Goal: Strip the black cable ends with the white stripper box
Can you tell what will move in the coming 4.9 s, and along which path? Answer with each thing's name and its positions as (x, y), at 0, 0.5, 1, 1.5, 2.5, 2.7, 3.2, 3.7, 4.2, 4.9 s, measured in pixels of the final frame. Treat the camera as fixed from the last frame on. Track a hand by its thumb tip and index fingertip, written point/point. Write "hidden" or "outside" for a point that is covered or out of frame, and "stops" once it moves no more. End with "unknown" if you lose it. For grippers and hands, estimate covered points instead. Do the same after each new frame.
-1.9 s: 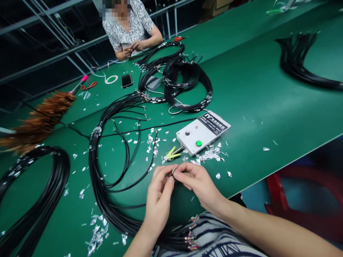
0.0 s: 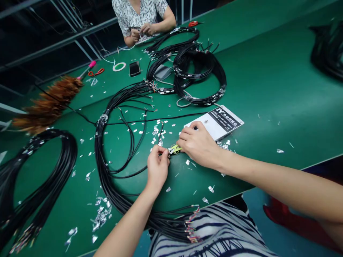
black cable: (129, 176) (130, 175) (120, 179) (139, 169) (122, 181) (123, 181) (124, 177) (127, 177) stops
left hand: (170, 149)/(166, 155) (170, 150)/(166, 155) (153, 148)/(151, 153) (148, 179)/(151, 182) (163, 142)/(164, 140) (166, 138)/(168, 139) (166, 158)/(166, 157) (169, 160)/(169, 161) (169, 162)/(170, 163) (167, 155)/(168, 159)
right hand: (183, 141)/(183, 147) (213, 143)/(206, 143) (214, 153)/(208, 154) (205, 173)/(197, 176) (189, 159)/(184, 160) (192, 157)/(188, 158) (182, 147)/(177, 144) unknown

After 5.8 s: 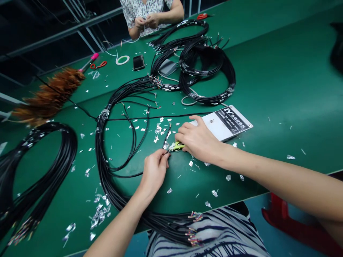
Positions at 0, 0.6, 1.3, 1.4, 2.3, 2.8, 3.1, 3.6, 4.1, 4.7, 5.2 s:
black cable: (129, 176) (127, 176) (123, 182) (123, 182) (132, 142) (116, 128) hidden hidden hidden hidden hidden
black cable: (166, 141) (166, 141) (166, 141) (166, 141) (143, 138) hidden hidden hidden hidden hidden hidden
black cable: hidden hidden hidden hidden hidden hidden hidden (163, 197) (197, 175) (172, 177) (174, 176)
left hand: (168, 153)/(171, 160) (167, 153)/(168, 160) (167, 171)/(172, 171) (168, 173)/(173, 173) (129, 151)/(131, 153) (121, 125)/(111, 127) (153, 185)/(157, 187) (142, 194)/(144, 203) (202, 178)/(201, 191) (178, 175)/(179, 179) (177, 174)/(180, 182)
right hand: (185, 143)/(180, 142) (218, 151)/(214, 154) (184, 165)/(180, 161) (179, 168)/(176, 163) (186, 157)/(182, 147) (191, 166)/(187, 161) (194, 178)/(190, 178) (203, 169)/(192, 173) (212, 161)/(199, 168) (187, 170)/(178, 166) (178, 169)/(177, 171)

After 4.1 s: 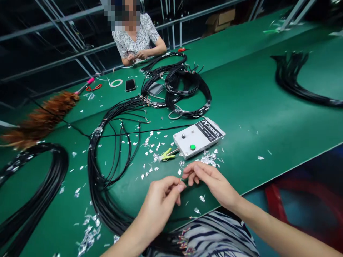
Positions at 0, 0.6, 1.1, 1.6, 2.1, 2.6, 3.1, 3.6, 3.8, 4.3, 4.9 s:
black cable: (181, 181) (153, 184) (154, 182) (153, 181) (149, 183) (142, 171) (150, 162) (151, 162) (150, 160) (144, 166) (150, 177)
left hand: (185, 183)/(185, 195) (164, 182)/(167, 187) (163, 181)/(167, 189) (161, 179)/(163, 176) (159, 178)/(159, 185) (154, 163)/(153, 169) (159, 159)/(157, 162) (159, 159)/(157, 162) (158, 159)/(158, 164) (152, 162)/(150, 166) (158, 180)/(160, 181)
right hand: (191, 166)/(183, 174) (172, 176)/(164, 174) (164, 177)/(164, 179) (161, 179)/(165, 184) (162, 182)/(163, 176) (170, 153)/(170, 154) (170, 151)/(171, 155) (170, 153)/(169, 153) (184, 148)/(180, 146) (197, 155)/(193, 159) (164, 176)/(162, 178)

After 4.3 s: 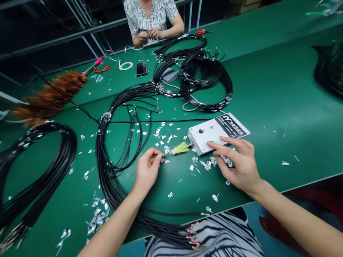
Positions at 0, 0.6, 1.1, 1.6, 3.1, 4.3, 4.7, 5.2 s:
black cable: (160, 158) (176, 174) (100, 131) (125, 137) stops
black cable: (174, 215) (174, 215) (174, 215) (149, 212) (175, 190) (175, 188) (177, 184) (178, 182)
left hand: (164, 154)/(162, 158) (174, 174)/(176, 175) (114, 136)/(115, 145) (194, 210)/(199, 213) (186, 185)/(187, 192) (183, 181)/(184, 188) (186, 182)/(184, 177) (182, 175)/(179, 178)
right hand: (217, 152)/(213, 156) (182, 171)/(179, 173) (198, 160)/(195, 155) (204, 202)/(206, 208) (191, 183)/(190, 184) (184, 178)/(184, 179) (182, 177)/(183, 181) (183, 178)/(184, 183)

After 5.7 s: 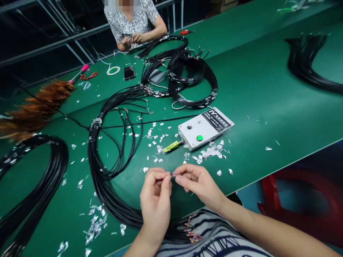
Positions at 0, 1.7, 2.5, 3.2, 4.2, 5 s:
black cable: (169, 178) (167, 175) (155, 152) (158, 151) (159, 151) (141, 176)
left hand: (169, 174)/(169, 179) (169, 173)/(170, 181) (162, 149)/(159, 153) (165, 148)/(161, 151) (164, 148)/(161, 151) (134, 143)/(130, 145)
right hand: (172, 177)/(173, 178) (172, 171)/(177, 175) (174, 141)/(177, 146) (177, 144)/(176, 145) (183, 142)/(179, 138) (204, 160)/(197, 159)

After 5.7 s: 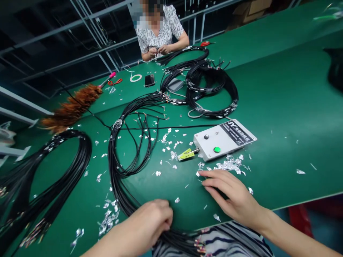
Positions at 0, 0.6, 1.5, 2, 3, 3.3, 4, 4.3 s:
black cable: hidden (149, 198) (151, 200) (151, 199) (149, 202) (147, 202) (148, 205) (145, 206)
left hand: (162, 226)/(166, 238) (203, 191)/(206, 201) (197, 191)/(203, 199) (193, 183)/(197, 192) (191, 184)/(190, 174) (191, 182)/(193, 180) (190, 180)/(187, 183) (185, 180)/(183, 187)
right hand: (209, 185)/(203, 186) (212, 181)/(206, 185) (204, 187)/(209, 191) (200, 177)/(201, 186) (187, 185)/(190, 186) (188, 184)/(190, 185) (189, 184)/(191, 191) (201, 181)/(196, 179)

